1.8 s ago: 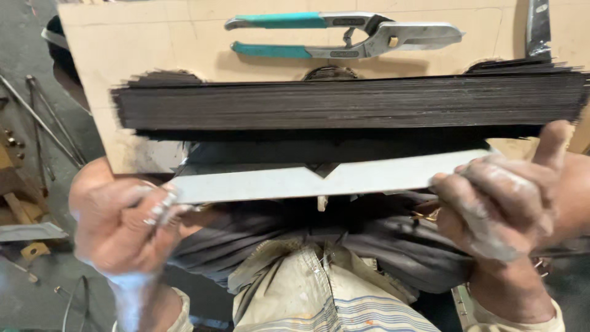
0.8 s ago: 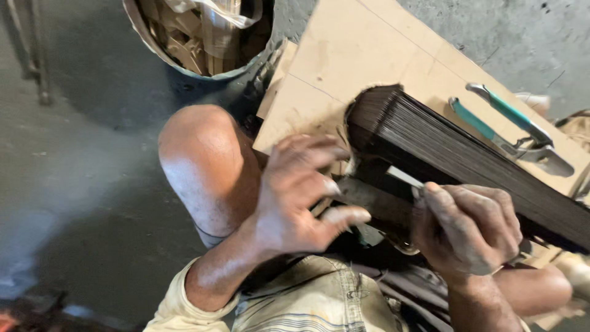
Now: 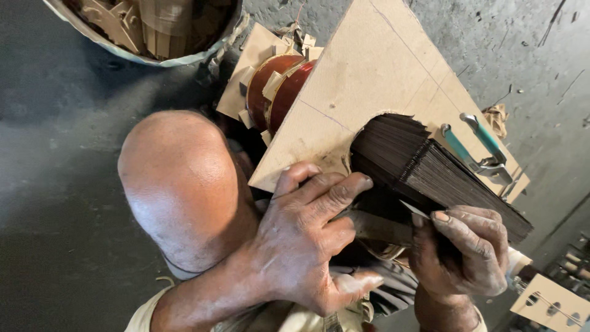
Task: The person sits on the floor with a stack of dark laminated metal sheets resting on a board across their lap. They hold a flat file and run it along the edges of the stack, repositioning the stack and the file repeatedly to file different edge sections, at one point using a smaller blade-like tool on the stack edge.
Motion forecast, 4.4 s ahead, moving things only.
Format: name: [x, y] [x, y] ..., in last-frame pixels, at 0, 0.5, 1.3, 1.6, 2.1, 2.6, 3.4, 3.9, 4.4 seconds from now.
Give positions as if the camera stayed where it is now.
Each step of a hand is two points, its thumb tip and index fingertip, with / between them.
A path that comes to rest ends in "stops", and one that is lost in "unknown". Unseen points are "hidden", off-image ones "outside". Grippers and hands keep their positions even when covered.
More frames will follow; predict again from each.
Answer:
notched grey metal lamination strip: [419, 212] [410, 208] [412, 215] [415, 209] [401, 206] [389, 216] [397, 214] [409, 211] [406, 210]
left hand: [368, 280]/[335, 239] [373, 276]/[335, 230] [328, 270]/[283, 258] [325, 267]/[282, 258] [330, 268]/[289, 262] [353, 266]/[325, 238] [359, 277]/[341, 226] [357, 287]/[336, 230] [359, 278]/[335, 227]
right hand: [423, 218]/[443, 215] [412, 212]/[428, 212] [417, 218]/[424, 218] [409, 203]/[427, 212] [408, 206]/[421, 212] [398, 217]/[402, 220] [424, 217]/[421, 215] [417, 208]/[434, 216] [406, 207]/[428, 209]

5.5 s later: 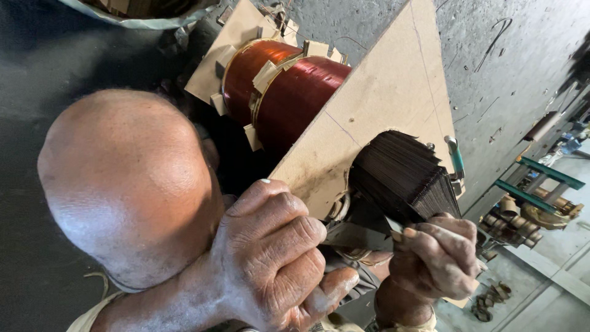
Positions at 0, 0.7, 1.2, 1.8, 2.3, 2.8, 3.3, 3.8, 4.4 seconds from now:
notched grey metal lamination strip: [395, 227] [391, 235] [384, 236] [380, 252] [363, 249] [380, 247] [371, 252] [372, 271] [322, 253]
left hand: [347, 271]/[301, 265] [356, 292]/[346, 239] [351, 303]/[329, 250] [356, 278]/[338, 244] [335, 241]/[329, 245] [344, 278]/[317, 265] [336, 311]/[318, 271] [316, 289]/[308, 270] [213, 286]/[232, 254]
right hand: [398, 222]/[409, 231] [388, 240]/[403, 241] [385, 242]/[399, 241] [395, 249]/[399, 256] [378, 245]/[385, 246] [398, 254]/[403, 254] [385, 263]/[393, 257] [388, 270]/[395, 272] [335, 277]/[344, 272]

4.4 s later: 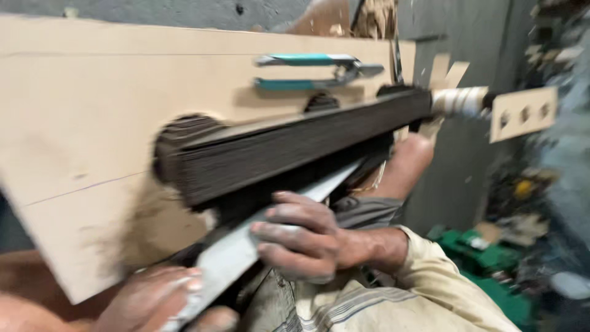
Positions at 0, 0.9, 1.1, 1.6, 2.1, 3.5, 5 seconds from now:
notched grey metal lamination strip: [267, 226] [324, 212] [324, 210] [331, 206] [338, 238] [397, 158] [348, 146]
left hand: [208, 312]/[195, 282] outside outside outside outside [379, 185]/[384, 170] [325, 168]/[359, 135]
right hand: [262, 251]/[262, 243] [371, 152]/[381, 147] [363, 157]/[375, 150] [369, 155]/[372, 151] [393, 177]/[396, 172] [416, 176]/[423, 166] [391, 178]/[397, 170]

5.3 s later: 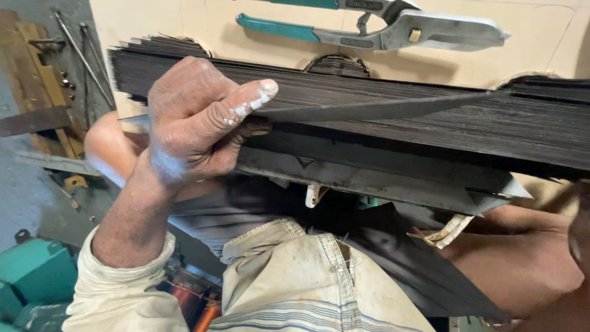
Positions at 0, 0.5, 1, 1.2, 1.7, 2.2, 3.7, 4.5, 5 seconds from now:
notched grey metal lamination strip: [290, 114] [295, 112] [292, 110] [292, 110] [296, 107] [288, 109] [301, 104] stops
knife with dark taped handle: outside outside [511, 137] [484, 162] [426, 216] [427, 197] [368, 208] [364, 201] [366, 203]
left hand: [249, 121]/[270, 87] [247, 120]/[271, 84] [254, 120]/[271, 85] [254, 115]/[276, 80] [260, 116]/[275, 82] [259, 113]/[270, 80] [259, 124]/[269, 92] [254, 119]/[277, 76] [251, 119]/[276, 78]
right hand: [455, 237]/[473, 230] [501, 225]/[520, 212] [487, 242]/[504, 229] [490, 243]/[508, 231] [457, 251]/[448, 240] [471, 252]/[468, 226] [389, 267]/[378, 244] [372, 248]/[370, 237] [373, 250]/[369, 238]

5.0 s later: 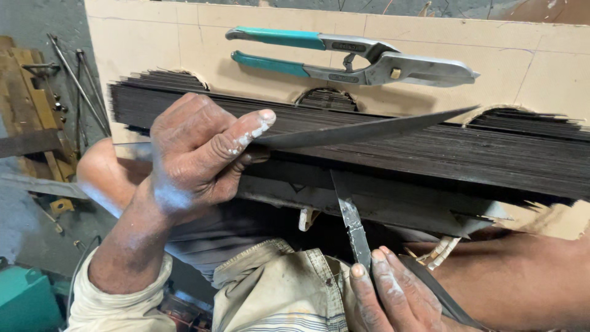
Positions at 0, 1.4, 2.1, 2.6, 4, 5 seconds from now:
notched grey metal lamination strip: [286, 140] [282, 142] [281, 142] [280, 143] [283, 139] [250, 216]
knife with dark taped handle: [354, 229] [455, 211] [435, 211] [426, 216] [423, 205] hidden
left hand: [242, 151]/[266, 116] [246, 145]/[262, 119] [246, 145]/[262, 119] [248, 146]/[260, 120] [240, 149]/[253, 129] [122, 211]/[118, 203]
right hand: [363, 275]/[358, 263] [483, 230]/[493, 226] [456, 237]/[455, 221] [448, 242]/[457, 221] [446, 221]/[450, 212] [381, 218]/[363, 217]

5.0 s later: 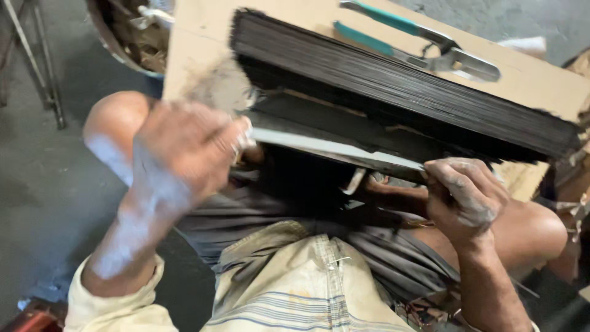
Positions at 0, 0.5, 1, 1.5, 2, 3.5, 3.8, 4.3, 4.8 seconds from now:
notched grey metal lamination strip: [355, 154] [309, 127] [284, 81] [278, 77] [248, 68] [414, 139] [422, 140] [416, 136] hidden
knife with dark taped handle: hidden hidden hidden hidden hidden hidden hidden [446, 173] [496, 195]
left hand: [233, 137]/[246, 123] [256, 121]/[244, 102] [248, 123]/[174, 37] [231, 116]/[206, 55] [229, 82]/[201, 30] [369, 128]/[387, 130] [372, 127]/[390, 131] [376, 125]/[396, 130] [370, 132]/[390, 130]
right hand: [436, 171]/[432, 165] [309, 129]/[303, 120] [291, 82]/[283, 73] [282, 78]/[279, 70] [267, 75]/[250, 61] [475, 187]/[488, 182] [477, 183]/[486, 179] [472, 195]/[475, 183] [496, 233]/[520, 220]

